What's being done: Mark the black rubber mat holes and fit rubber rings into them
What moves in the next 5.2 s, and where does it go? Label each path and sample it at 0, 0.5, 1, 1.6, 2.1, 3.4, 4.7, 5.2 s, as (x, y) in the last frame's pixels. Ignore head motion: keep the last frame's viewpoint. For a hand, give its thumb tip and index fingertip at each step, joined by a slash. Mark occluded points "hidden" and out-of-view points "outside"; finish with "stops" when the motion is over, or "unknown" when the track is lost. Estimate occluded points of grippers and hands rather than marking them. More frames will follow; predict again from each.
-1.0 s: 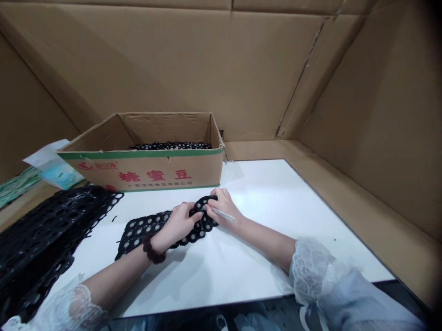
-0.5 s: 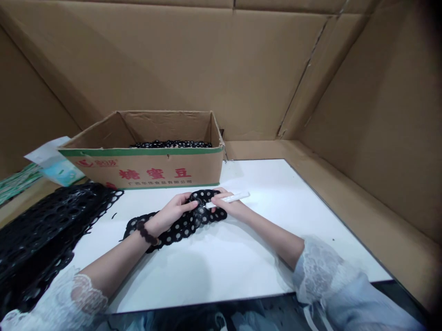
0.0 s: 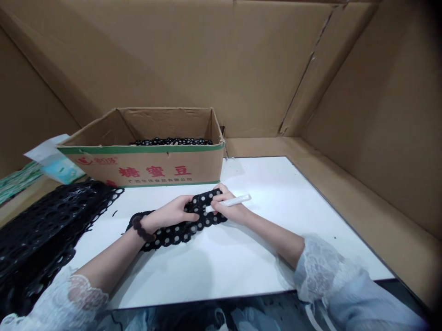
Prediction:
black perforated rubber mat: (178, 222) (181, 222) (183, 219) (183, 219) (186, 215) (184, 220) (186, 223) (186, 224)
white marker pen: (229, 202) (233, 203) (236, 200) (231, 206) (236, 199) (238, 202) (229, 206) (242, 195)
left hand: (200, 217)/(207, 207) (209, 211)/(215, 196) (209, 209)/(214, 193) (212, 205)/(208, 197) (210, 202)/(208, 192) (212, 210)/(207, 212) (216, 209)/(213, 210) (217, 210)/(212, 200)
right hand: (212, 202)/(215, 213) (215, 201)/(214, 210) (220, 198)/(226, 208) (214, 201)/(218, 209) (220, 198)/(223, 208) (221, 202)/(227, 211) (215, 199)/(220, 208) (225, 188)/(227, 201)

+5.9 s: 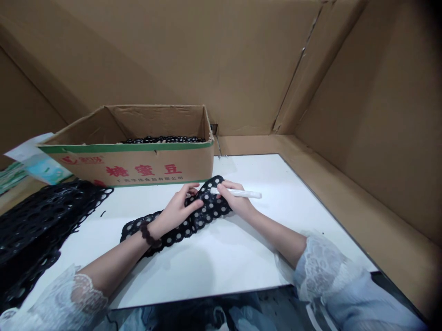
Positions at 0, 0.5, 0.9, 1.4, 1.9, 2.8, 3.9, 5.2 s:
white marker pen: (236, 193) (231, 200) (225, 205) (228, 195) (224, 200) (230, 194) (230, 195) (227, 197)
left hand: (201, 199)/(200, 187) (201, 196)/(200, 204) (202, 199)/(195, 210) (198, 193)/(189, 204) (198, 195)/(191, 206) (204, 201)/(203, 200) (205, 208)/(202, 206) (204, 208)/(206, 201)
right hand: (217, 186)/(219, 199) (213, 192)/(218, 205) (206, 195)/(212, 203) (210, 189)/(217, 201) (206, 192)/(213, 202) (212, 192)/(222, 201) (212, 197)/(222, 204) (208, 200)/(214, 208)

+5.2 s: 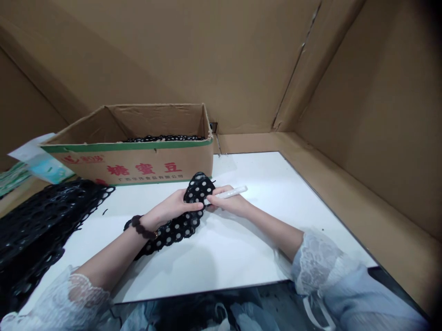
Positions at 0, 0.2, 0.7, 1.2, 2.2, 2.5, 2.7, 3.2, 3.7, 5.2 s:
white marker pen: (227, 195) (228, 193) (228, 195) (220, 201) (235, 189) (231, 194) (229, 199) (230, 194) (227, 196) (219, 201)
left hand: (205, 205)/(207, 199) (202, 209)/(201, 210) (202, 208)/(199, 211) (201, 203)/(198, 208) (197, 192)/(199, 197) (201, 194)/(200, 201) (201, 196)/(197, 206) (197, 193)/(192, 203) (198, 193)/(192, 202) (204, 199)/(205, 197)
right hand: (208, 197)/(214, 206) (208, 197)/(216, 207) (210, 201)/(216, 209) (205, 196)/(213, 206) (213, 186)/(219, 200) (211, 189)/(218, 200) (209, 192)/(214, 202) (211, 188)/(216, 200) (209, 189)/(214, 200) (205, 193)/(210, 200)

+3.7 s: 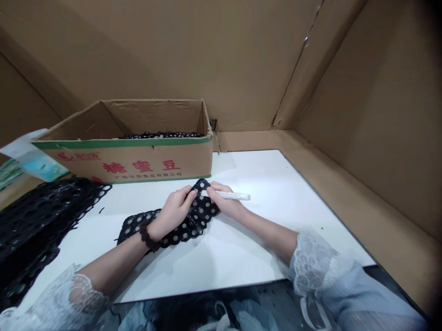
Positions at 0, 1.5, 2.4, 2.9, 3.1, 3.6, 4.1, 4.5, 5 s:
white marker pen: (227, 195) (218, 200) (229, 196) (220, 202) (224, 193) (229, 195) (226, 200) (222, 199) (229, 195)
left hand: (196, 191)/(191, 201) (203, 197)/(204, 196) (197, 190)/(193, 197) (198, 195)/(194, 202) (196, 191)/(189, 199) (197, 191)/(191, 200) (197, 194)/(196, 200) (196, 192)/(193, 200) (199, 192)/(196, 192)

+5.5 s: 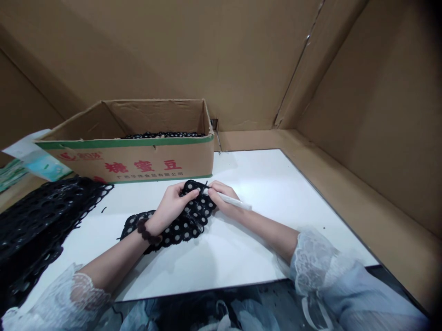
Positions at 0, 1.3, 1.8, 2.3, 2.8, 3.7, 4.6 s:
white marker pen: (229, 200) (232, 192) (230, 201) (229, 195) (222, 207) (229, 195) (218, 206)
left hand: (199, 190)/(196, 195) (199, 196)/(196, 185) (200, 196)/(196, 187) (198, 194)/(195, 186) (197, 193)/(192, 183) (196, 190)/(192, 186) (200, 193)/(199, 194)

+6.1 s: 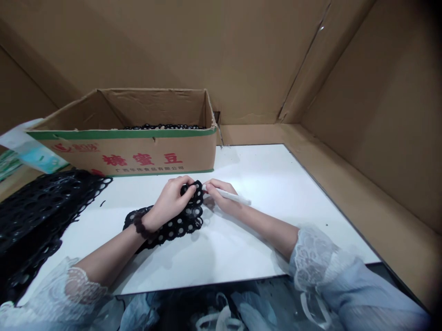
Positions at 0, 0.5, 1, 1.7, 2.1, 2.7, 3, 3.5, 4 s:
black perforated rubber mat: (171, 220) (173, 216) (172, 215) (174, 216) (175, 223) (170, 222) (169, 225) (167, 224) (188, 212)
white marker pen: (228, 195) (223, 191) (229, 186) (222, 201) (220, 193) (260, 161) (256, 160) (256, 160) hidden
left hand: (195, 186)/(196, 191) (197, 184)/(199, 184) (198, 187)/(194, 184) (197, 187)/(196, 190) (200, 187)/(199, 189) (187, 181)/(192, 175) (172, 171)/(178, 178) (173, 171)/(175, 179) (165, 171)/(159, 182)
right hand: (207, 185)/(205, 193) (207, 178)/(213, 188) (209, 177)/(209, 190) (203, 188)/(205, 196) (203, 181)/(207, 190) (261, 152)/(258, 148) (252, 157)/(251, 145) (207, 194)/(208, 191) (237, 163)/(248, 141)

